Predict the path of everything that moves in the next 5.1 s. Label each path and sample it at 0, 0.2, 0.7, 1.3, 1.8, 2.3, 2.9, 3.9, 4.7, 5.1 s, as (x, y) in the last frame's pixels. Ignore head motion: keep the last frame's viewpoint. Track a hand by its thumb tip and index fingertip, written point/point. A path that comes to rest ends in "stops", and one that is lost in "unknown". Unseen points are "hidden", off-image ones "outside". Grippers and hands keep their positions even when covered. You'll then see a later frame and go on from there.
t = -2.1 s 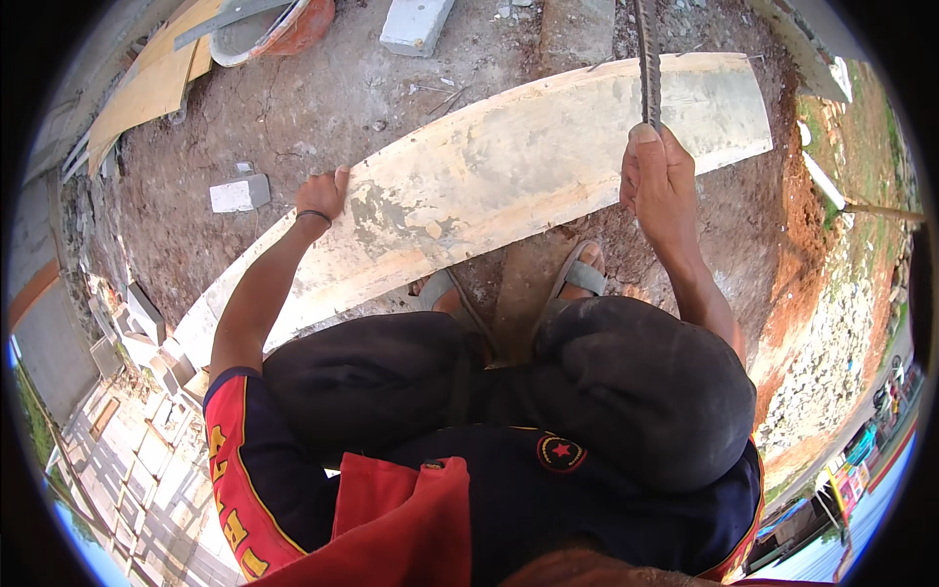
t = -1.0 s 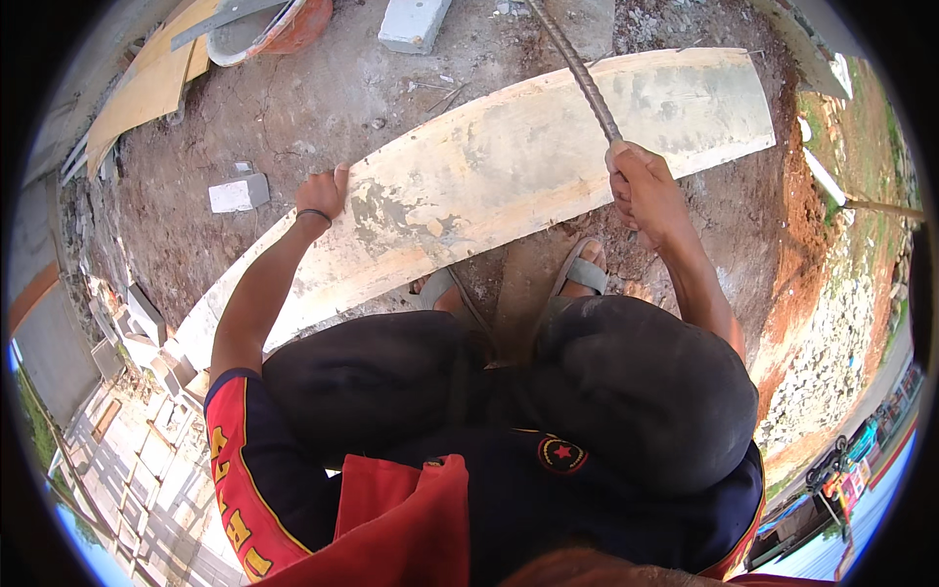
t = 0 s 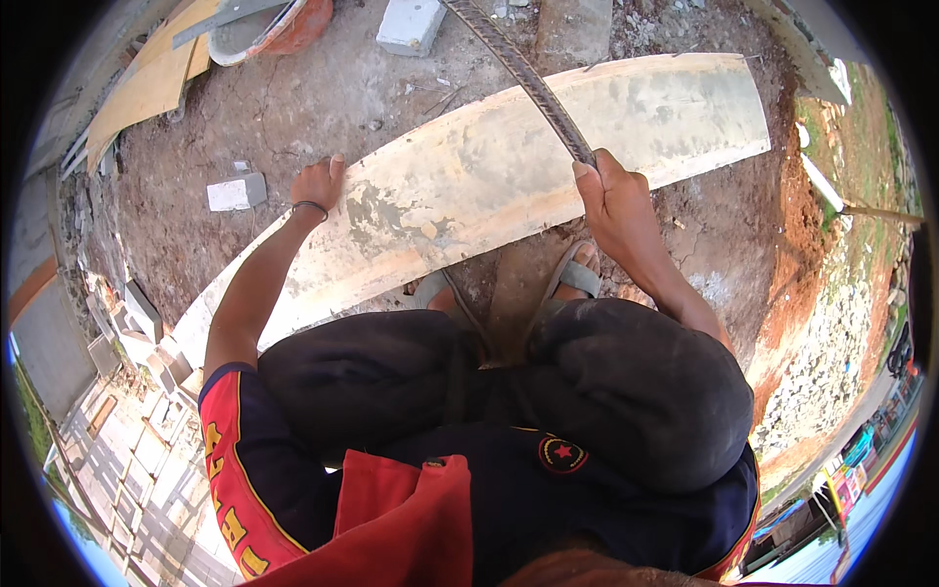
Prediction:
long pale plywood board: (464, 181) (464, 181) (464, 181) (479, 177) (473, 157) (338, 233) (319, 224) (445, 171) (450, 170) (453, 169)
hooked rebar crowbar: (537, 88) (536, 125) (532, 127) (563, 140) (650, 107) (636, 98) (631, 107) (657, 94) (632, 83) (597, 91)
left hand: (342, 155)/(330, 164) (385, 121)/(370, 118) (431, 122)/(413, 128) (417, 121)/(396, 140) (377, 93)/(349, 123) (412, 78)/(394, 103) (408, 71)/(386, 94) (421, 130)/(392, 127) (427, 150)/(389, 130) (428, 148)/(389, 126)
right hand: (574, 166)/(589, 185) (585, 167)/(605, 186) (575, 187)/(590, 203) (586, 200)/(595, 218) (655, 185)/(654, 206) (650, 181)/(654, 199) (646, 182)/(658, 206) (620, 189)/(610, 208) (636, 166)/(628, 191) (616, 174)/(610, 195)

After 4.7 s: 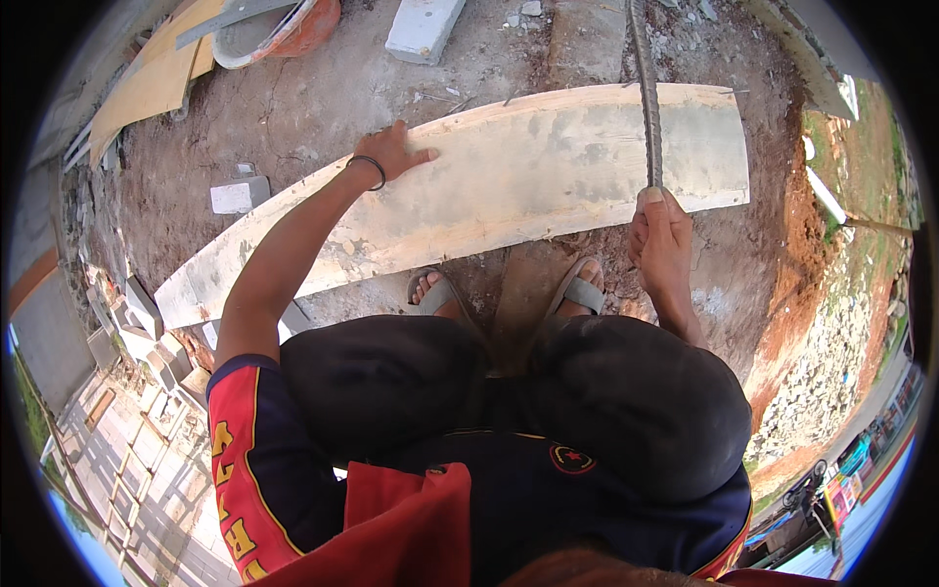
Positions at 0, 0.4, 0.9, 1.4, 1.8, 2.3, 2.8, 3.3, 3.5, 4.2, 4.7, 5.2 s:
hooked rebar crowbar: (650, 106) (614, 111) (756, 127) (750, 141) (733, 131) (624, 139) (550, 167) (580, 150) (683, 159) (591, 145) (637, 135) (587, 149)
left hand: (438, 158)/(400, 135) (439, 156)/(400, 131) (439, 158)/(401, 131) (437, 155)/(403, 129) (436, 158)/(401, 135) (436, 155)/(400, 134) (433, 156)/(397, 136) (429, 159)/(392, 141) (430, 156)/(393, 141) (424, 159)/(389, 142) (417, 158)/(383, 144) (414, 147)/(384, 142)
right hand: (649, 191)/(639, 215) (628, 196)/(620, 217) (687, 192)/(663, 210) (659, 207)/(638, 216) (640, 210)/(631, 223) (602, 210)/(596, 231) (585, 220)/(587, 235) (594, 208)/(602, 227) (609, 228)/(605, 242) (601, 228)/(597, 246) (616, 223)/(612, 241) (610, 221)/(610, 239)

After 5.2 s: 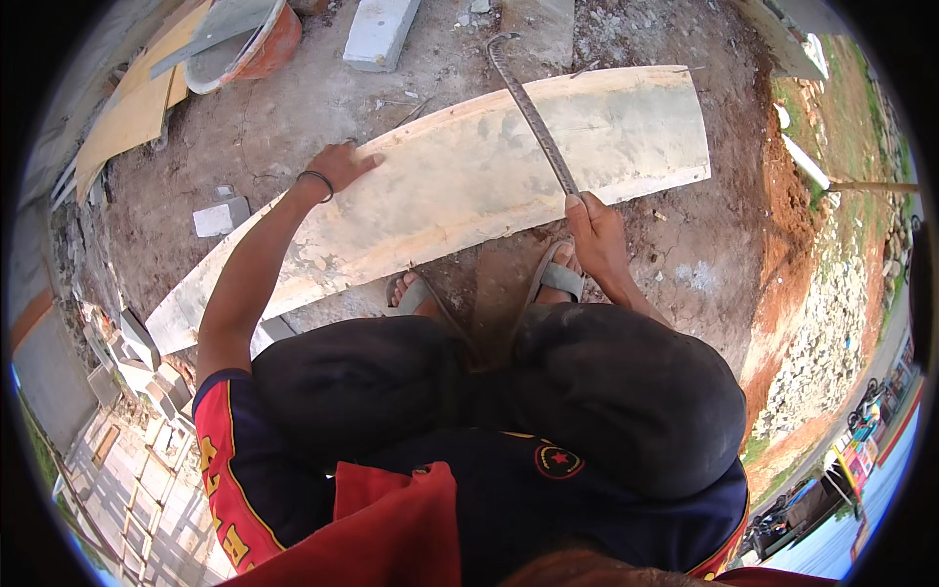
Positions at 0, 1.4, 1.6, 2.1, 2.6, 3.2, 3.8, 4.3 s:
long pale plywood board: (431, 186) (476, 172) stops
hooked rebar crowbar: (540, 132) (627, 127) (699, 97) (746, 100) (659, 112) (720, 103) (676, 112) (685, 122)
left hand: (378, 156)/(350, 154) (543, 58)/(515, 30) (536, 62)/(506, 34) (538, 60)/(507, 30) (539, 62)/(509, 32) (532, 54)/(504, 28) (534, 58)/(509, 33) (553, 99)/(546, 81)
right hand: (572, 199)/(576, 218) (659, 180)/(655, 206) (702, 145)/(690, 172) (718, 137)/(707, 167) (682, 163)/(677, 197) (717, 147)/(709, 179) (684, 160)/(676, 190) (688, 173)/(677, 197)

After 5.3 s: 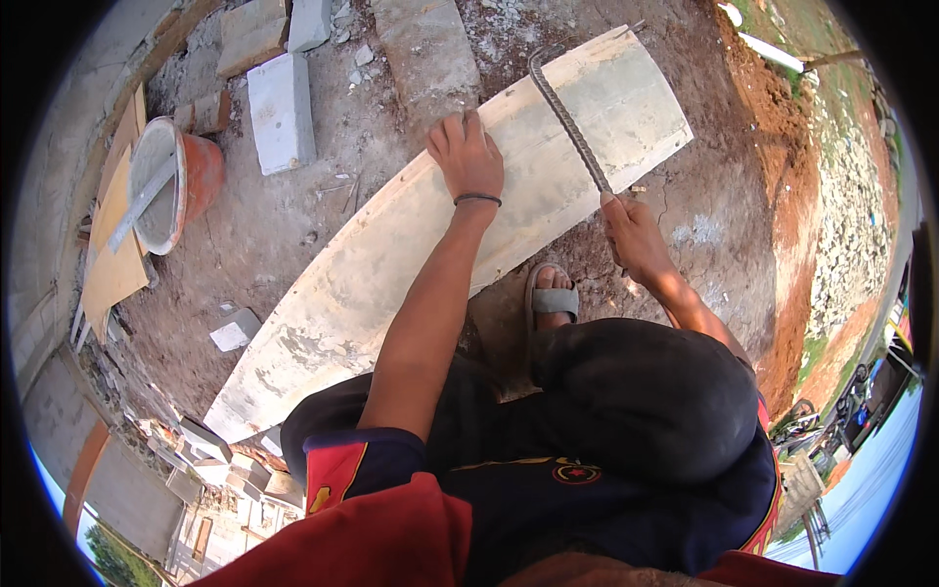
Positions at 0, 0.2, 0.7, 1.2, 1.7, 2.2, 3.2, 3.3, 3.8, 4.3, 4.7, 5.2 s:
long pale plywood board: (428, 238) (428, 238) (428, 238) (467, 205) (468, 196) stops
hooked rebar crowbar: (578, 139) (678, 102) (623, 124) (707, 84) (759, 67) (805, 89) (672, 104) (714, 96) (778, 94) (755, 125) (787, 113) (674, 98)
left hand: (485, 135)/(475, 114) (481, 132)/(471, 111) (480, 133)/(473, 113) (573, 50)/(555, 46) (566, 48)/(550, 66) (567, 46)/(552, 64) (570, 45)/(556, 65) (568, 46)/(553, 67) (565, 46)/(550, 68) (571, 46)/(555, 66) stops
right hand: (611, 192)/(616, 224) (650, 176)/(641, 207) (614, 198)/(603, 219) (711, 135)/(697, 158) (757, 102)/(754, 129) (776, 114)/(767, 143) (712, 130)/(721, 163) (731, 134)/(733, 167) (762, 125)/(752, 155) (710, 159)/(692, 183) (744, 142)/(727, 169) (706, 138)/(704, 172)

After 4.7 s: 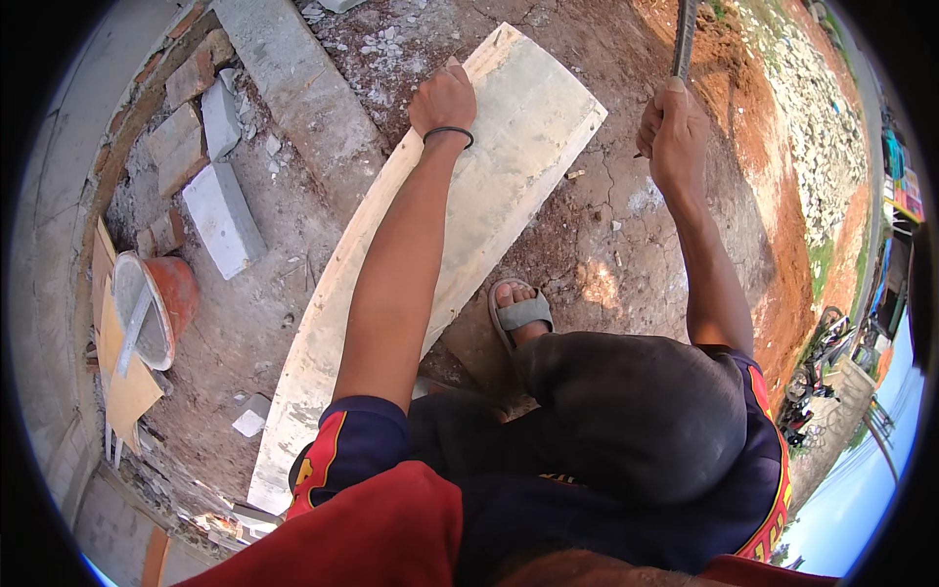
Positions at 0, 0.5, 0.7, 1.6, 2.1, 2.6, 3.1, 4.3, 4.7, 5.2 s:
long pale plywood board: (411, 245) (409, 247) (409, 249) (382, 271) (354, 278) (321, 226) (274, 242) (354, 184) (364, 189) (359, 196)
hooked rebar crowbar: (685, 37) (563, 74) (631, 33) (606, 172) (609, 191) stops
small metal nails: hidden hidden hidden hidden hidden hidden (452, 189) (425, 187) (384, 281) (400, 222)
left hand: (451, 66)/(448, 88) (453, 66)/(450, 92) (448, 68)/(445, 93) (415, 385)/(387, 345) (350, 393)/(345, 356) (256, 375)/(247, 368) (235, 349)/(219, 354) (278, 291)/(249, 290) (286, 285)/(264, 299) (288, 287)/(265, 299)
right hand: (650, 89)/(643, 125) (611, 101)/(623, 137) (637, 80)/(643, 119) (589, 219)/(598, 187) (620, 114)/(627, 96) (459, 71)/(462, 68) (453, 199)/(460, 198) (450, 200)/(460, 202) (401, 298)/(410, 286) (409, 234)/(426, 226)

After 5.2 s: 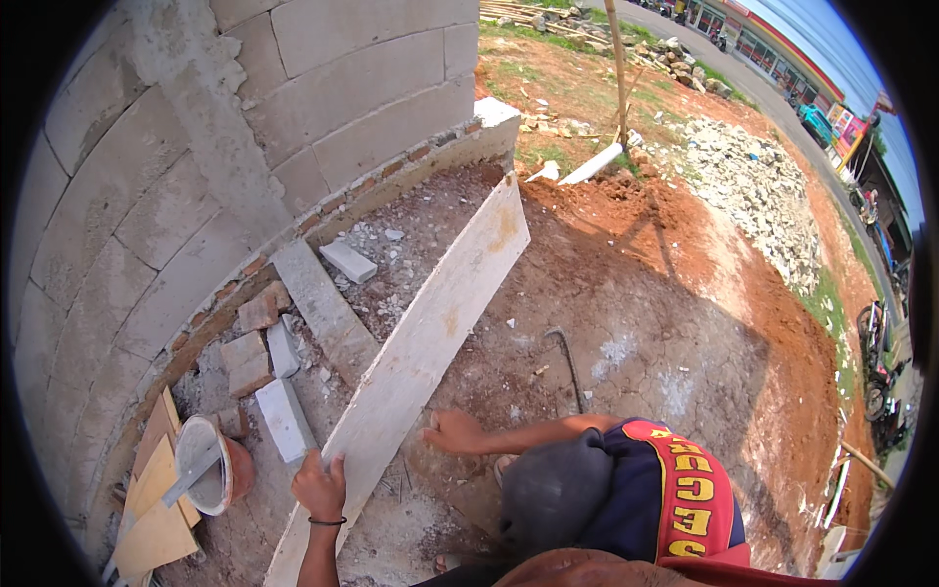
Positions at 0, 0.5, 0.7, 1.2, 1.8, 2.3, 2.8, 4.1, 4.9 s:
long pale plywood board: (387, 404) (395, 403) (395, 402) (391, 401) (390, 412) (381, 395) (379, 388) (408, 397) (407, 405)
small metal nails: (420, 427) (431, 411) (431, 410) (431, 412) (433, 409) (438, 384) (443, 358) hidden hidden
left hand: (339, 458)/(321, 463) (346, 465)/(328, 472) (350, 469)/(333, 475) (341, 466)/(325, 470) (351, 469)/(335, 470) (347, 445)/(330, 448) (351, 448)/(325, 422) (398, 427)/(382, 421) (382, 451)/(363, 444)
right hand: (426, 433)/(440, 430) (446, 419)/(450, 417) (446, 419)/(450, 419) (440, 425)/(448, 422) (444, 418)/(450, 415) (433, 401)/(440, 408) (453, 363)/(459, 370) (431, 409)/(442, 402) (461, 394)/(457, 397)

